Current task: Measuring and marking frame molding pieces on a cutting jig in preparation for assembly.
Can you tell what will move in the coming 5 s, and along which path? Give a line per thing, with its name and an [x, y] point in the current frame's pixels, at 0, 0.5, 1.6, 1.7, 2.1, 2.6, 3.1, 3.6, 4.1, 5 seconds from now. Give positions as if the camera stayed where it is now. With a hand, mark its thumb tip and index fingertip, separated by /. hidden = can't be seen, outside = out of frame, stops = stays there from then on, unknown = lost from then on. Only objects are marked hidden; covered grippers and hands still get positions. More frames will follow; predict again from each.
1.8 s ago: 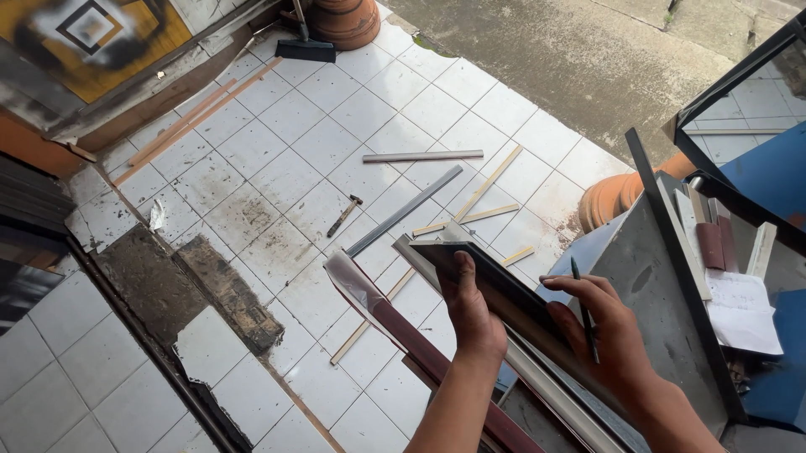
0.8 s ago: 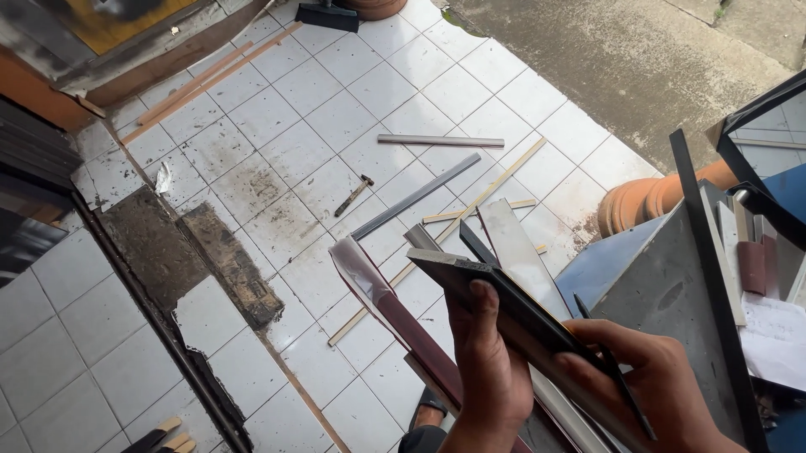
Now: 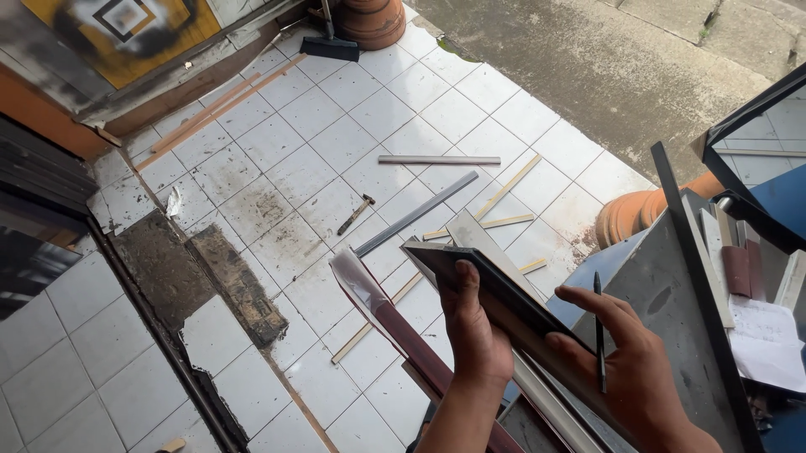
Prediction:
shorter black frame molding with gold edge: [535, 322] [560, 354] [582, 348] [576, 337] [561, 336] [553, 327] stops
longer black frame molding: [535, 340] [563, 370] [580, 368] [572, 355] [557, 353] [549, 343] stops
black pen: [600, 333] [663, 431] [643, 389] [628, 360] [626, 367] stops
left hand: [466, 265]/[462, 250] [463, 263]/[453, 248] [500, 277]/[492, 260] [507, 277]/[501, 257] [497, 285]/[488, 263] stops
right hand: [557, 341]/[563, 297] [617, 404]/[616, 386] [594, 364]/[593, 345] [580, 347]/[579, 337] [571, 351]/[575, 361] [569, 346]/[571, 345] [569, 346]/[568, 347] stops

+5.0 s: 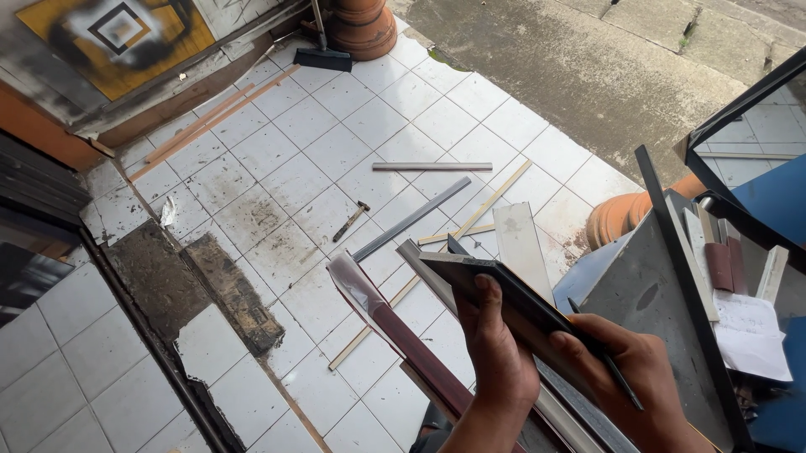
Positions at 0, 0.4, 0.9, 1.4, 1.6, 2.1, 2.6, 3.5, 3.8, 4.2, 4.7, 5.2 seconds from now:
shorter black frame molding with gold edge: [542, 321] [541, 321] [541, 322] [543, 323] [542, 322] [543, 323] [541, 320] [545, 320] [543, 323] [549, 329] [613, 393] [554, 360]
longer black frame molding: [539, 338] [539, 339] [538, 340] [540, 340] [540, 340] [540, 340] [539, 338] [542, 338] [540, 341] [545, 346] [620, 413] [555, 377]
black pen: [606, 356] [607, 356] [607, 357] [609, 358] [608, 358] [608, 357] [607, 355] [610, 356] [608, 358] [610, 341] outside [608, 385]
left hand: [486, 279]/[483, 263] [487, 280]/[481, 264] [484, 281]/[481, 266] [485, 280]/[481, 264] [486, 279]/[484, 265] [485, 279]/[481, 264] [484, 278]/[481, 262] [490, 281]/[481, 263] [490, 281]/[483, 264] [481, 277]/[473, 260] [456, 260]/[451, 244] [459, 285]/[454, 265]
right hand: [559, 339]/[554, 340] [560, 341]/[554, 339] [559, 342]/[556, 342] [559, 341]/[559, 343] [560, 340]/[555, 339] [558, 339]/[555, 341] [558, 338]/[559, 345] [560, 339]/[551, 340] [558, 342]/[551, 338] [559, 344]/[579, 301] [658, 439]/[661, 429] [567, 370]/[566, 352]

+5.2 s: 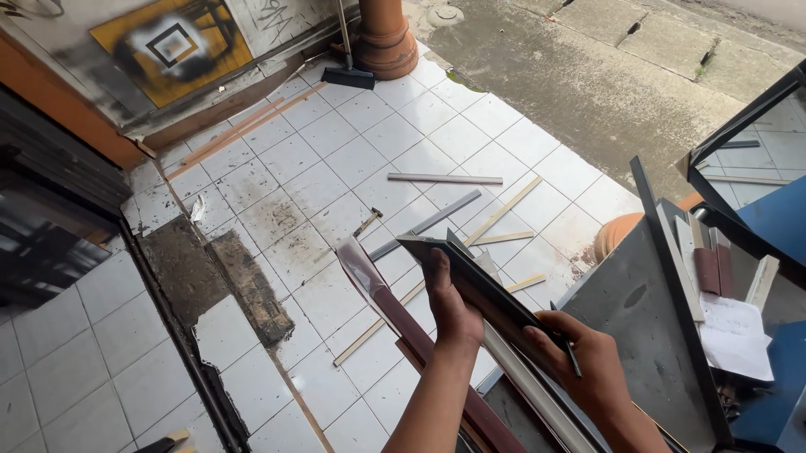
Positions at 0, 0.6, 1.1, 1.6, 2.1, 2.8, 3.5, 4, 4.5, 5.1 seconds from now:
shorter black frame molding with gold edge: [520, 323] [510, 315] [511, 312] [510, 310] [510, 311] [492, 310] [492, 305] [520, 332] [612, 380] [622, 377]
longer black frame molding: [520, 338] [510, 327] [510, 324] [510, 323] [509, 324] [493, 322] [493, 317] [520, 346] [643, 416] [653, 415]
black pen: [569, 350] [564, 344] [566, 342] [566, 340] [564, 340] [461, 234] [472, 232] [609, 345] outside outside
left hand: [439, 252]/[438, 240] [437, 252]/[431, 239] [438, 249]/[433, 238] [440, 249]/[433, 238] [442, 250]/[433, 240] [437, 255]/[439, 242] [438, 254]/[441, 245] [431, 253]/[428, 243] [444, 213]/[451, 215] [471, 208]/[481, 219]
right hand: [533, 334]/[536, 323] [526, 326]/[529, 327] [528, 325]/[531, 324] [529, 325]/[530, 323] [528, 325]/[530, 319] [438, 245]/[435, 236] [448, 246]/[451, 236] [568, 340]/[577, 323] [679, 438]/[679, 432] outside

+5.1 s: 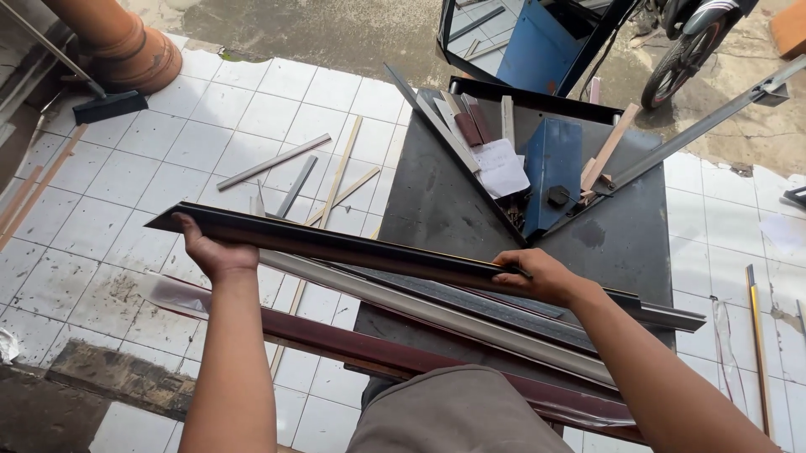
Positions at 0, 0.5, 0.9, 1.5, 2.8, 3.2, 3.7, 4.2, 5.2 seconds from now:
shorter black frame molding with gold edge: [397, 258] [392, 258] [394, 256] [377, 212] [387, 189] [317, 163] [330, 176] [318, 189] [316, 193]
longer black frame molding: [428, 272] [424, 273] [425, 270] [409, 232] [423, 214] [350, 187] [365, 199] [365, 213] [361, 216]
black pen: [520, 271] [508, 275] [504, 273] [509, 257] [474, 226] [608, 240] [608, 237] [599, 239] [591, 247]
left hand: [170, 197]/[203, 199] [163, 192]/[197, 196] [162, 193]/[198, 194] [250, 216]/[255, 218] [436, 211]/[421, 202] [380, 188]/[367, 181] [344, 176]/[337, 170] [317, 187]/[312, 178] [310, 191]/[305, 178]
right hand: [495, 276]/[493, 275] [484, 275]/[483, 271] [482, 274]/[481, 267] [483, 252]/[477, 243] [449, 227]/[454, 206] [591, 224]/[565, 210] [587, 234]/[570, 220] [557, 251]/[556, 241] [555, 258]/[552, 249]

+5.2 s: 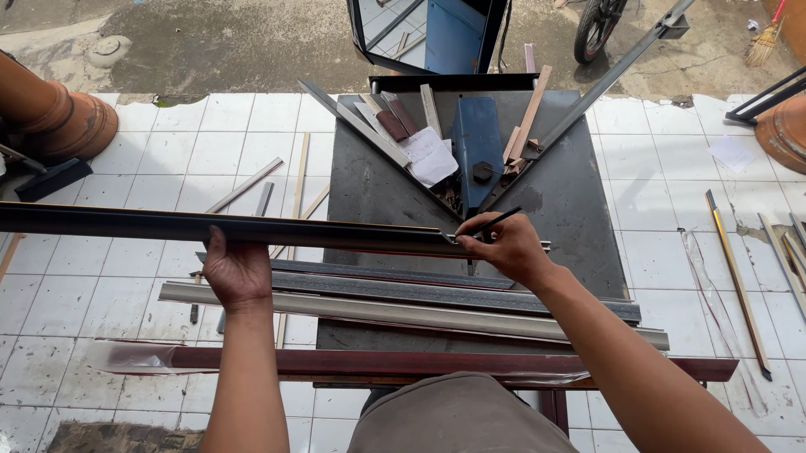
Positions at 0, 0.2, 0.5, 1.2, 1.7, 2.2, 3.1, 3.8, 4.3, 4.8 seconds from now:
shorter black frame molding with gold edge: [223, 228] [222, 226] [223, 226] [220, 223] [220, 223] [218, 223] [218, 219] [216, 225] [244, 213] [351, 245]
longer black frame molding: [277, 239] [276, 238] [277, 237] [275, 235] [274, 235] [273, 235] [272, 232] [272, 237] [306, 234] [420, 263]
black pen: [490, 221] [490, 221] [490, 219] [491, 219] [492, 221] [489, 221] [491, 219] [517, 199] [424, 243] [409, 245]
left hand: [216, 227]/[207, 216] [216, 226]/[208, 217] [217, 225]/[207, 214] [216, 221]/[207, 213] [215, 223]/[206, 213] [213, 220]/[205, 213] [215, 219]/[207, 213] [216, 222]/[210, 216] [302, 221]/[294, 217] [371, 247]/[365, 238]
right hand: [460, 239]/[456, 232] [460, 239]/[456, 231] [460, 238]/[455, 231] [459, 234]/[455, 226] [459, 235]/[455, 228] [458, 237]/[455, 230] [458, 232]/[455, 226] [481, 204]/[475, 204] [401, 250]/[409, 234] [381, 259]/[390, 251]

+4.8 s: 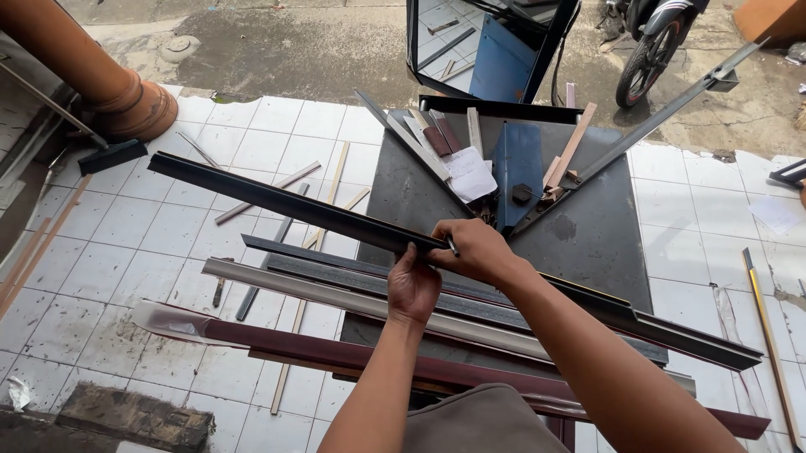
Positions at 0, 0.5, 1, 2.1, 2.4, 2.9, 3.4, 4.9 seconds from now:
shorter black frame molding with gold edge: [397, 239] [424, 252] [432, 263] [391, 262] [366, 240] [380, 240] [401, 319] [409, 341]
longer black frame molding: [460, 266] [471, 266] [450, 273] [412, 272] [404, 254] [442, 259] [451, 322] [470, 314]
black pen: [452, 245] [520, 262] [588, 279] [562, 272] [476, 258] [444, 267] [506, 346] [508, 337]
left hand: [413, 245]/[408, 236] [277, 230]/[291, 219] [249, 243]/[260, 234] [219, 247]/[225, 240] [271, 223]/[300, 216] [395, 222]/[401, 233] [417, 300]/[410, 307] [476, 308]/[478, 318]
right hand: [425, 255]/[433, 249] [496, 265]/[500, 260] [556, 277]/[555, 275] [529, 277]/[529, 274] [453, 256]/[454, 249] [435, 259]/[435, 241] [500, 336]/[494, 318] [489, 321]/[488, 312]

